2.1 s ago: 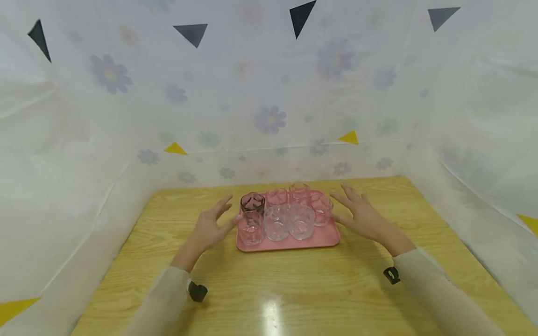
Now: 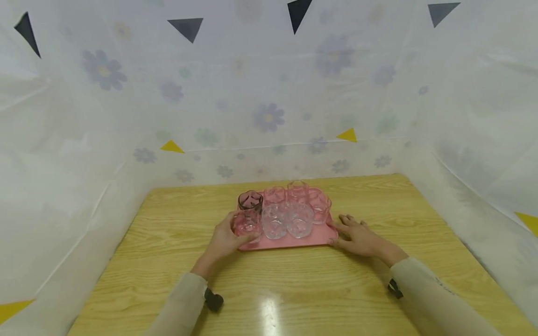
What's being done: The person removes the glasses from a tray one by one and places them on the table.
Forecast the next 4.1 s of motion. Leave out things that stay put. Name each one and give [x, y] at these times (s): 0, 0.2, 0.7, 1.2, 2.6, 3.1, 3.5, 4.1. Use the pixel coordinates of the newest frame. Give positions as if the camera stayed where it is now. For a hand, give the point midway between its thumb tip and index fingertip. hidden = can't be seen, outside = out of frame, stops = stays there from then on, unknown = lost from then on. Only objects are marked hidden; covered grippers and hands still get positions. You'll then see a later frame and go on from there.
pink tinted glass: [247, 226] [247, 226] [247, 225] [243, 224] [194, 212] [180, 207] [165, 205] [154, 207]
left hand: [254, 223] [254, 223] [254, 224] [249, 221] [195, 204] [180, 198] [165, 197] [155, 200]

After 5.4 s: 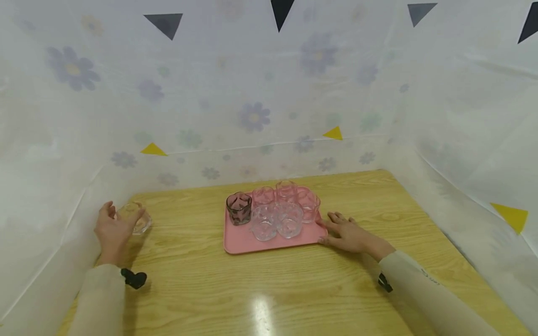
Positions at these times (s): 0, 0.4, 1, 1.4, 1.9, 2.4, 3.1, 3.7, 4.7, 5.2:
dark smoky glass: [239, 208] [239, 208] [239, 208] [239, 208] [239, 208] [240, 208] [240, 208] [233, 203] [190, 207] [176, 212]
left hand: [128, 204] [141, 193] [197, 201] [218, 205] [232, 207] [238, 205] [243, 203] [235, 198] [191, 202] [176, 207]

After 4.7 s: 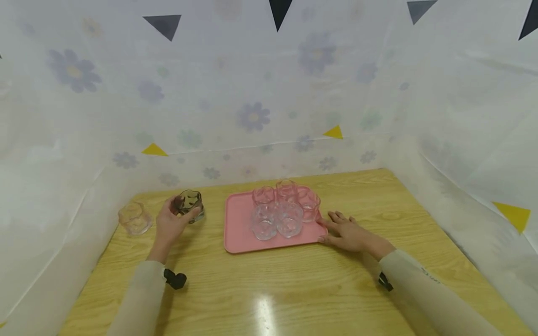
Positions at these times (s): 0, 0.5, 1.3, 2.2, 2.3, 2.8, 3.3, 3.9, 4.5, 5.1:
dark smoky glass: [191, 206] [177, 212] [165, 217] stops
left hand: [192, 202] [177, 207] [166, 212] [163, 211] [164, 210] [164, 202] [202, 199] [242, 211] [259, 217] [267, 221]

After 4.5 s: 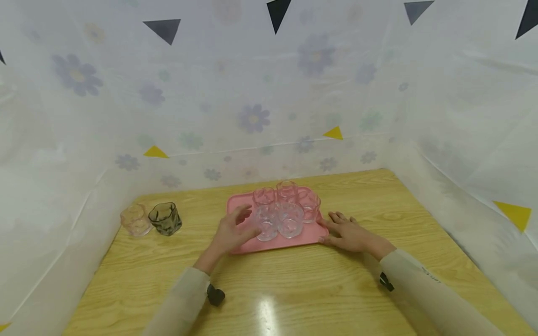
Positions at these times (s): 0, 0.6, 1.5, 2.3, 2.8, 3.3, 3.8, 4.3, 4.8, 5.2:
clear glass: [266, 224] [265, 224] [265, 223] [256, 219] [231, 217] [207, 213] [201, 213] [196, 212] stops
left hand: [259, 217] [267, 222] [268, 219] [259, 216] [234, 209] [211, 205] [202, 205] [198, 206] [196, 208] [194, 208]

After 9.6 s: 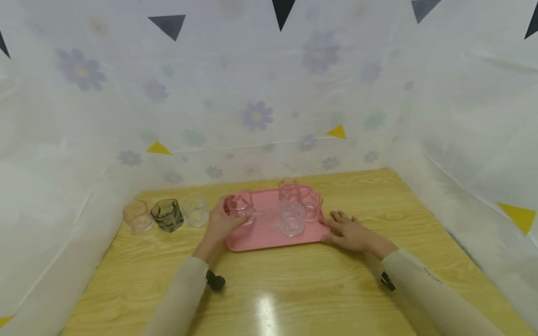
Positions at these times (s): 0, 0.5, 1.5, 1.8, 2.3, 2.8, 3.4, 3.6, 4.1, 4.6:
pink tinted glass: [241, 208] [214, 215] [160, 236] [144, 240] [130, 243] stops
left hand: [246, 205] [218, 212] [161, 233] [145, 239] [130, 242] [127, 243] [120, 236] [121, 228] [168, 217] [212, 216]

